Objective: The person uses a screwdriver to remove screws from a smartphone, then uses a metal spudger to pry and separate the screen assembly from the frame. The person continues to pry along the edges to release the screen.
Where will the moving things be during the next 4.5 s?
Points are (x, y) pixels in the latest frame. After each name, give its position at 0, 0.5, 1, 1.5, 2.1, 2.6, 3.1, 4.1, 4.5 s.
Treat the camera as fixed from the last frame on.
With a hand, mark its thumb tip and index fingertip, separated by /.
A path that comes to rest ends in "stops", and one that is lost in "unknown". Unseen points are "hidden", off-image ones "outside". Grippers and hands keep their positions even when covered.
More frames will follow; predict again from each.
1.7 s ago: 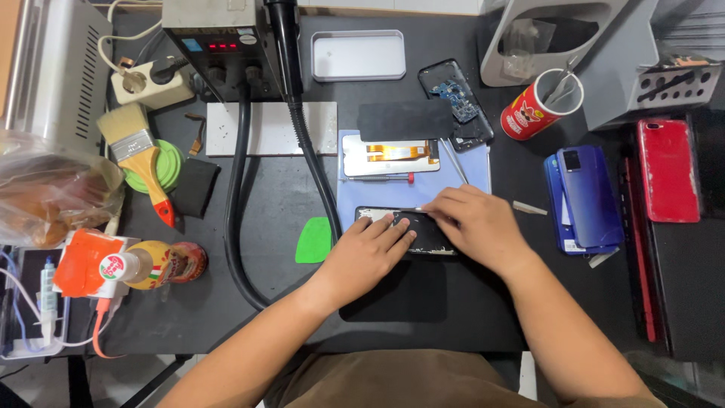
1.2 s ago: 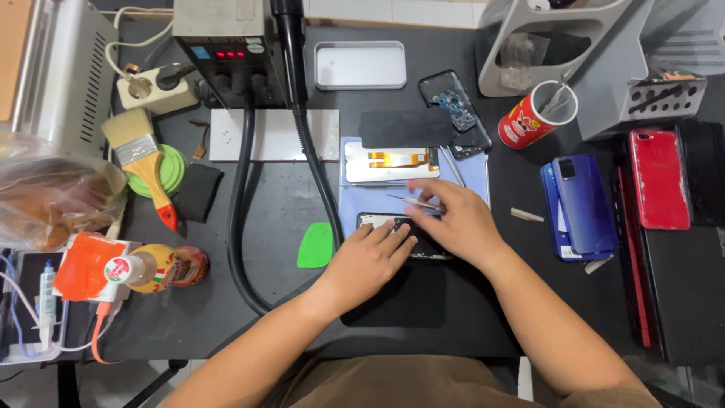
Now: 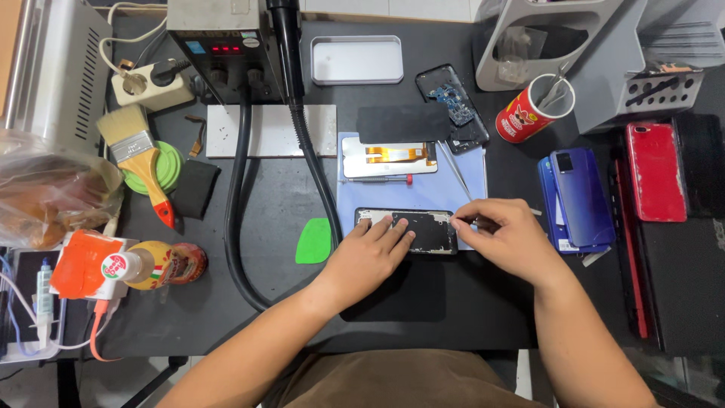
thin metal pry tool: (475, 226) (456, 199) (436, 204) (437, 195) (441, 192) (439, 198) (441, 200) (427, 207) (450, 213)
right hand: (456, 227)/(455, 221) (428, 210)/(444, 200) (407, 210)/(432, 210) (410, 208)/(434, 204) (418, 208)/(436, 196) (416, 211)/(437, 203) (418, 212)/(436, 205) (403, 217)/(422, 207) (446, 217)/(446, 203)

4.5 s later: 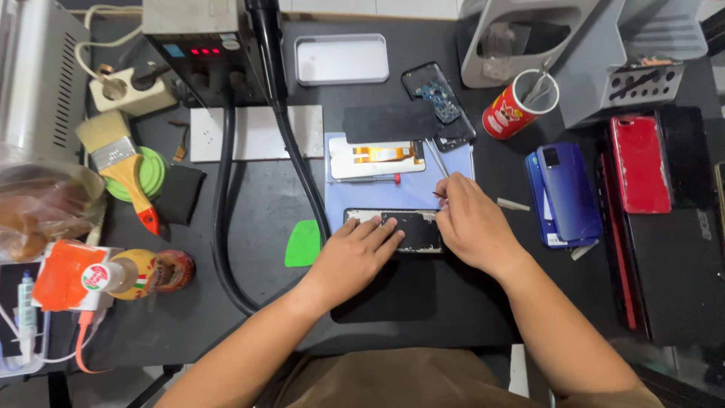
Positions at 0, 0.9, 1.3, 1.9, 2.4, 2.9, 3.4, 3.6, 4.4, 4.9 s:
black smartphone frame: (394, 231) (394, 231) (394, 231) (394, 231) (394, 231) (394, 231) (394, 231) (394, 231) (383, 223) (403, 261)
thin metal pry tool: (443, 199) (445, 213) (448, 213) (444, 212) (439, 212) (446, 212) (436, 214) (445, 213) (465, 235) (473, 238)
left hand: (380, 255)/(398, 230) (382, 255)/(396, 233) (381, 255)/(397, 233) (384, 255)/(398, 233) (384, 256)/(398, 233) (383, 256)/(398, 232) (383, 257)/(398, 234) (382, 256)/(399, 232) (345, 214)/(433, 222) (357, 253)/(460, 276)
right hand: (439, 204)/(439, 189) (432, 226)/(414, 211) (433, 225)/(415, 210) (429, 223)/(412, 211) (423, 223)/(407, 212) (425, 222)/(411, 212) (416, 224)/(401, 212) (422, 220)/(412, 202) (441, 238)/(440, 215) (448, 242)/(454, 224)

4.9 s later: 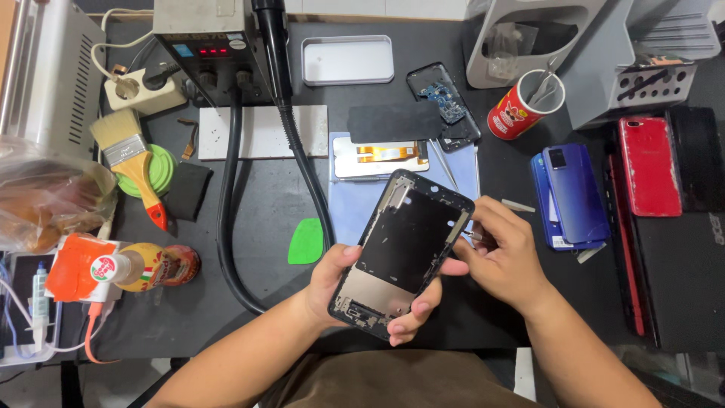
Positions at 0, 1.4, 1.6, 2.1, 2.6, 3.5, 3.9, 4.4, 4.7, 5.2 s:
black smartphone frame: (401, 255) (390, 231) (387, 231) (388, 227) (391, 231) (396, 240) stops
thin metal pry tool: (473, 235) (450, 204) (454, 203) (480, 202) (445, 212) (452, 205) (456, 207) (449, 208) stops
left hand: (354, 245)/(458, 271) (371, 220)/(434, 233) (363, 214)/(432, 231) (364, 223)/(422, 239) (377, 232)/(426, 253) (369, 217)/(426, 242) (373, 214)/(425, 242) (377, 218)/(426, 244) (378, 218)/(425, 248) (379, 218)/(424, 252)
right hand: (449, 238)/(455, 220) (436, 186)/(441, 182) (436, 183)/(443, 181) (446, 194)/(456, 169) (436, 185)/(440, 182) (417, 185)/(429, 167) (421, 191)/(434, 179) (423, 192)/(431, 186) (415, 189)/(428, 179) (418, 192)/(438, 190)

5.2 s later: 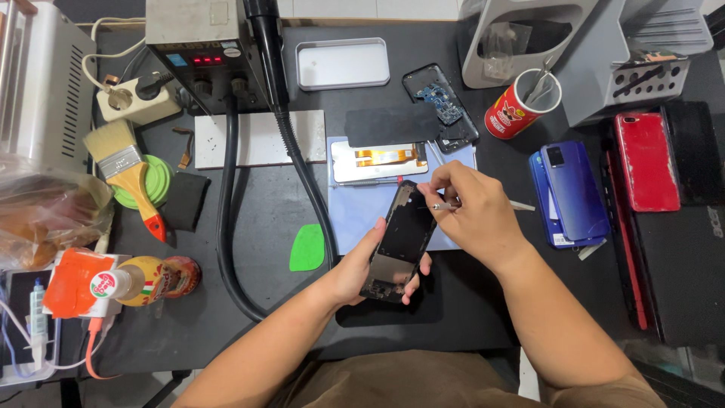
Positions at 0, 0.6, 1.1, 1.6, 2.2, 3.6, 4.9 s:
black smartphone frame: (400, 243) (404, 246) (403, 251) (405, 251) (402, 251) (404, 250) (408, 229)
thin metal pry tool: (446, 206) (448, 200) (452, 201) (455, 207) (443, 218) (468, 184) (483, 187)
left hand: (380, 218)/(427, 250) (384, 219)/(428, 255) (384, 224)/(434, 249) (385, 224)/(434, 246) (387, 225)/(433, 249) (383, 221)/(433, 248) (415, 305)/(381, 184)
right hand: (419, 190)/(438, 187) (416, 190)/(449, 196) (420, 193)/(456, 199) (426, 205)/(430, 187) (425, 195)/(434, 192) (447, 186)/(448, 200) (459, 189)/(450, 191)

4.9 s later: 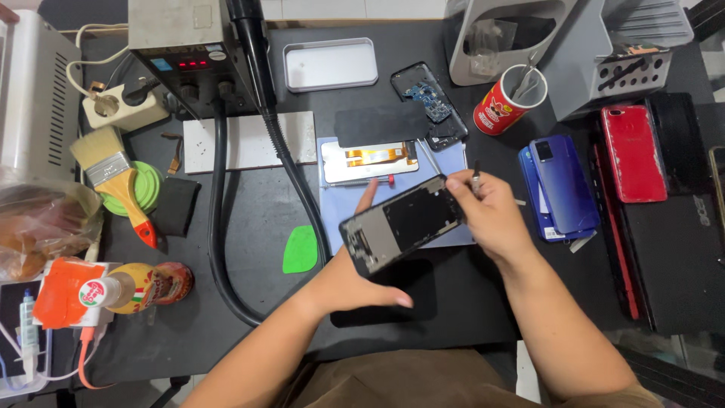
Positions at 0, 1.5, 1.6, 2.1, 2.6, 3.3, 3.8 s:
black smartphone frame: (402, 226) (374, 233) stops
thin metal pry tool: (476, 181) (412, 210) stops
left hand: (411, 299)/(374, 181) (410, 247)/(366, 211) (411, 247)/(365, 212) (410, 246)/(367, 211) stops
right hand: (452, 184)/(443, 187) (423, 228)/(412, 211) stops

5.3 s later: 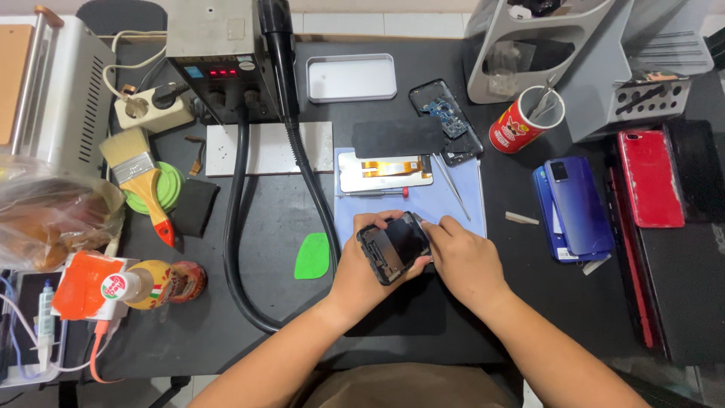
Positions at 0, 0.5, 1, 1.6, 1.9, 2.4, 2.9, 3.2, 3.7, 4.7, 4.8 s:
black smartphone frame: (394, 247) (396, 255) (403, 265) (400, 265) (395, 257) (384, 231) (382, 229) (381, 230) (395, 250) (404, 212) (404, 210)
thin metal pry tool: (423, 222) (442, 218) (446, 216) (435, 217) (443, 216) (466, 210) (466, 268) (457, 287) (468, 297) (488, 242) (486, 231)
left hand: (427, 262)/(387, 222) (429, 270)/(386, 233) (434, 284)/(397, 249) (432, 283)/(395, 245) (430, 276)/(386, 235) (406, 247)/(366, 214) (395, 241)/(367, 209) (396, 242)/(370, 208) (406, 277)/(385, 191) (397, 232)/(385, 198) (395, 229)/(387, 202)
right hand: (430, 238)/(424, 224) (427, 223)/(433, 207) (432, 215)/(432, 213) (427, 222)/(435, 219) (437, 221)/(443, 221) (448, 207)/(457, 212) (434, 256)/(446, 238) (429, 250)/(432, 240) (432, 287)/(456, 250) (460, 220)/(456, 219) (458, 215)/(451, 213)

